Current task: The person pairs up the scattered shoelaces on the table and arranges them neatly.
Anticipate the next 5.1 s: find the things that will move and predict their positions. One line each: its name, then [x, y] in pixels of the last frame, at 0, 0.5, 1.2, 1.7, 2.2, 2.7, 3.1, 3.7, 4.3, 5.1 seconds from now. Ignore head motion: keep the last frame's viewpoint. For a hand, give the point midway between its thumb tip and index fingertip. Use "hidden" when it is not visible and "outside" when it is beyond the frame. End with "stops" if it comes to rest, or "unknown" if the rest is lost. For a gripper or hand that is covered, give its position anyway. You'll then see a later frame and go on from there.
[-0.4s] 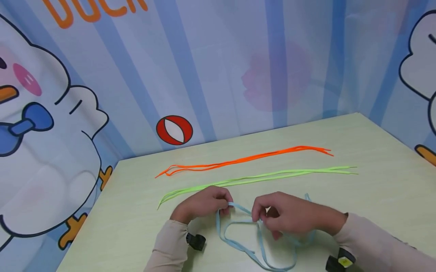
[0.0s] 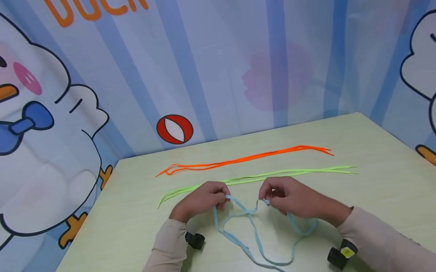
light blue shoelace: [263, 200] [264, 196] [262, 196] [260, 192] [262, 197] [261, 192] [262, 192] [259, 189] [252, 186] [248, 179]
light blue shoelace: [247, 212] [250, 213] [271, 213] [269, 220] [245, 237] [251, 230] [250, 229] [256, 236] stops
left hand: [226, 194] [227, 195] [255, 215] [248, 213] [237, 210] [240, 207] [241, 206] [226, 192] [206, 180] [193, 172]
right hand: [261, 196] [263, 190] [262, 191] [264, 188] [265, 185] [267, 180] [267, 180] [269, 179] [271, 183] [275, 183]

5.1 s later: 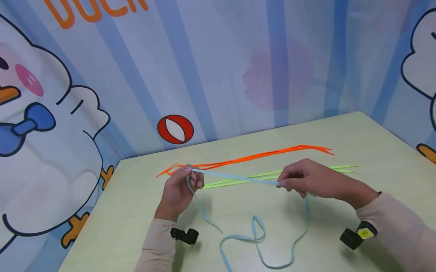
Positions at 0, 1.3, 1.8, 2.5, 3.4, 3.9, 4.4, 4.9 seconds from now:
light blue shoelace: [249, 179] [251, 181] [251, 184] [255, 184] [257, 191] [258, 197] stops
left hand: [194, 172] [191, 182] [187, 184] [189, 187] [186, 197] [186, 196] stops
right hand: [275, 182] [304, 178] [308, 176] [313, 172] [322, 178] [327, 183] [331, 185] [334, 188]

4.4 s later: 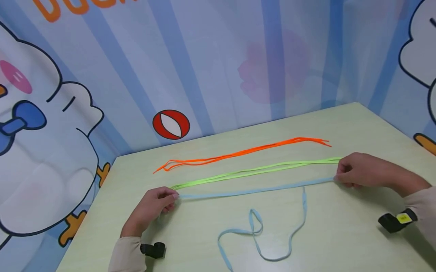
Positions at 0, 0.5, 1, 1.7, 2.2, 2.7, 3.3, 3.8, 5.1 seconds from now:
light blue shoelace: [254, 229] [254, 229] [254, 229] [254, 229] [254, 229] [254, 229] [254, 229] [254, 229] [250, 220]
left hand: [181, 191] [180, 191] [180, 194] [185, 189] [195, 191] [211, 195] [232, 213] [236, 225] [222, 197]
right hand: [328, 177] [331, 181] [329, 175] [327, 168] [310, 171] [294, 185] [282, 210] [283, 229] [285, 208]

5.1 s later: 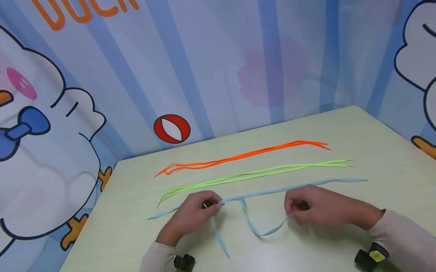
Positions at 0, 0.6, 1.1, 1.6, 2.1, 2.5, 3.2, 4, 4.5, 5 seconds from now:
light blue shoelace: [249, 222] [248, 216] [245, 211] [246, 204] [248, 193] [244, 192] [244, 181] [246, 177] stops
left hand: [221, 200] [214, 191] [210, 188] [207, 185] [205, 178] [197, 178] [186, 179] [185, 181] [185, 181] [181, 183]
right hand: [284, 210] [281, 199] [280, 190] [281, 183] [286, 168] [285, 166] [293, 161] [298, 163] [306, 162] [311, 164]

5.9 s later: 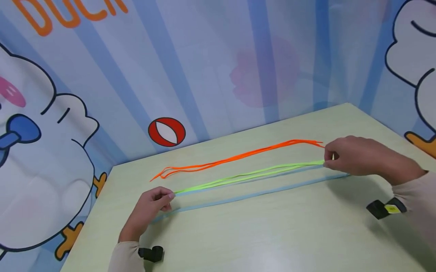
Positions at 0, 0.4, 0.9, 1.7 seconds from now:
light blue shoelace: [249, 181] [249, 181] [249, 191] hidden
left hand: [177, 190] [173, 191] [171, 198] unknown

